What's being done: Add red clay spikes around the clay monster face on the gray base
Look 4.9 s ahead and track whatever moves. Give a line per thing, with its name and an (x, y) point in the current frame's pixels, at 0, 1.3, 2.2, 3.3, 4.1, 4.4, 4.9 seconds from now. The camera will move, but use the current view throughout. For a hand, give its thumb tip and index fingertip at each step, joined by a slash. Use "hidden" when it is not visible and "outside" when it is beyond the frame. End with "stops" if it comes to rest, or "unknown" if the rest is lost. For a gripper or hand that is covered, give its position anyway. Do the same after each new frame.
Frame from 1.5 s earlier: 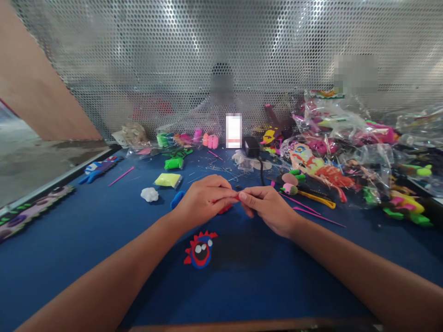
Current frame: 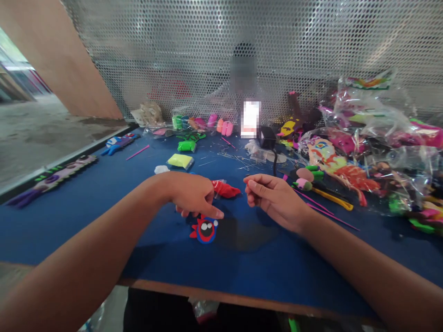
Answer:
clay monster face on gray base: (221, 231) (221, 231) (234, 192) (232, 192) (247, 177) stops
small red clay spike: (246, 181) (243, 189) (247, 182) (242, 185) (257, 170) (256, 168) (260, 166)
left hand: (226, 218)/(201, 218) (231, 219)/(232, 199) (241, 192)/(243, 166) (238, 188)/(244, 167) (252, 178)/(250, 172) (251, 177)/(248, 173) (254, 173)/(253, 173)
right hand: (249, 183)/(246, 183) (243, 192)/(242, 191) (249, 184)/(245, 184) (245, 187)/(240, 189) (257, 175)/(252, 175) (258, 172)/(253, 175) (259, 174)/(255, 178)

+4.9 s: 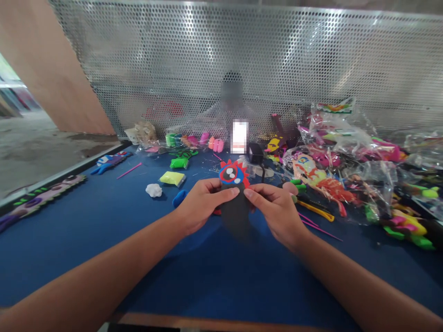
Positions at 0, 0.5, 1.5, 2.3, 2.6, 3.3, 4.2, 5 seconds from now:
clay monster face on gray base: (235, 192) (232, 195) (233, 194) (234, 197) (235, 196) (234, 205) (230, 253) (230, 253)
red clay lump in wrapper: (217, 211) (217, 211) (217, 211) (217, 211) (217, 211) (217, 211) (221, 203) (226, 203)
small red clay spike: (246, 184) (243, 187) (244, 188) (244, 185) (245, 184) (244, 196) (228, 235) (228, 235)
left hand: (241, 192)/(241, 191) (242, 192)/(243, 192) (238, 188)/(239, 190) (243, 194)/(240, 190) (240, 187)/(239, 192) (226, 170)/(231, 171) (222, 209)/(225, 203) (241, 210)/(246, 202)
right hand: (245, 192)/(243, 195) (243, 196)/(238, 198) (241, 196)/(238, 197) (246, 191)/(240, 191) (247, 189)/(242, 191) (240, 208)/(238, 212) (232, 209)/(228, 207) (240, 198)/(235, 202)

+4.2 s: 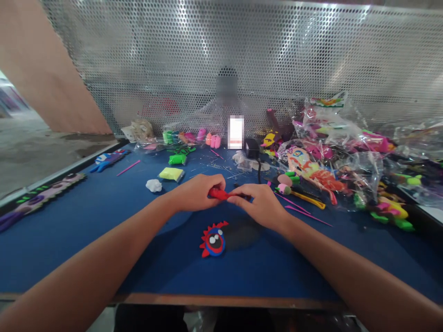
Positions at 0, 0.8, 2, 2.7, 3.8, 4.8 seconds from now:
red clay lump in wrapper: (218, 194) (223, 193) (226, 194) (226, 188) (228, 201) (228, 201)
left hand: (220, 201)/(223, 195) (237, 200)/(242, 192) (228, 205)/(233, 188) (228, 194)/(233, 187) (238, 192)/(239, 193) (233, 188)/(239, 186)
right hand: (229, 200)/(225, 198) (236, 189)/(232, 192) (244, 179)/(238, 177) (237, 186)/(237, 188) (238, 187)/(239, 191) (239, 186)/(235, 191)

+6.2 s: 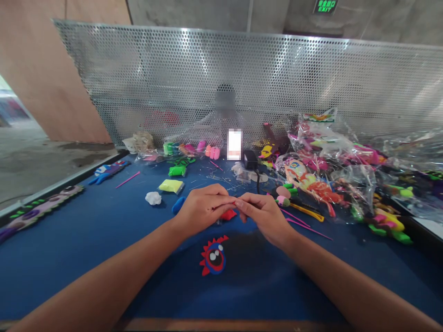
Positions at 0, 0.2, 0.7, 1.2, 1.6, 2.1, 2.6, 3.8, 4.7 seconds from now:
right hand: (237, 202)/(234, 210) (236, 203)/(235, 209) (238, 205)/(237, 214) (243, 187)/(238, 193) (240, 143)/(236, 130) (240, 142)/(237, 140) (240, 135)/(242, 133) (239, 137)/(242, 133) (235, 158)/(241, 135)

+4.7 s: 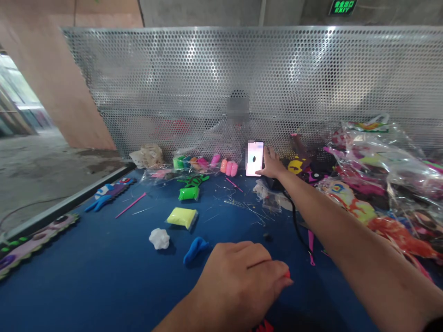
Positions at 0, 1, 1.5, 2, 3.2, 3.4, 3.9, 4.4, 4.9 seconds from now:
small red clay spike: (287, 274) (286, 278) (286, 281) (286, 284) (283, 278) hidden hidden hidden hidden
left hand: (290, 280)/(290, 273) (287, 278)/(291, 277) (288, 283)/(292, 287) (288, 282)/(289, 284) (285, 280)/(286, 282) (269, 275)/(286, 279) (274, 279)/(288, 285) (277, 288)/(291, 291) (268, 276)/(295, 273)

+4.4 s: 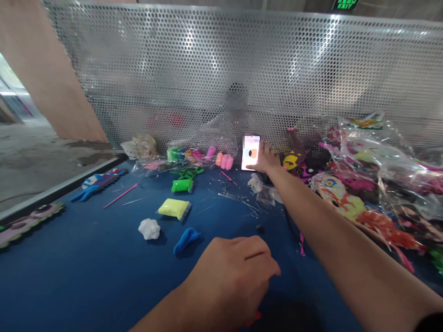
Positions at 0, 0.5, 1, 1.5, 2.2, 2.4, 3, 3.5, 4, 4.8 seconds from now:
small red clay spike: hidden hidden hidden hidden hidden hidden (296, 275) (305, 296) stops
left hand: (266, 276)/(279, 278) (258, 264)/(285, 261) (278, 272)/(273, 269) (270, 265)/(268, 267) (256, 246)/(263, 241) (265, 249)/(271, 239) (294, 286)/(304, 257) (306, 302)/(324, 303) (300, 295)/(319, 302) (304, 300)/(315, 295)
right hand: (246, 167)/(262, 141) (249, 171)/(261, 141) (248, 155)/(261, 142) (240, 154)/(255, 143) (257, 169)/(257, 174) (297, 227)/(302, 254) (300, 276)/(290, 291) (303, 293)/(298, 313) (305, 293)/(291, 295) (309, 289)/(307, 314)

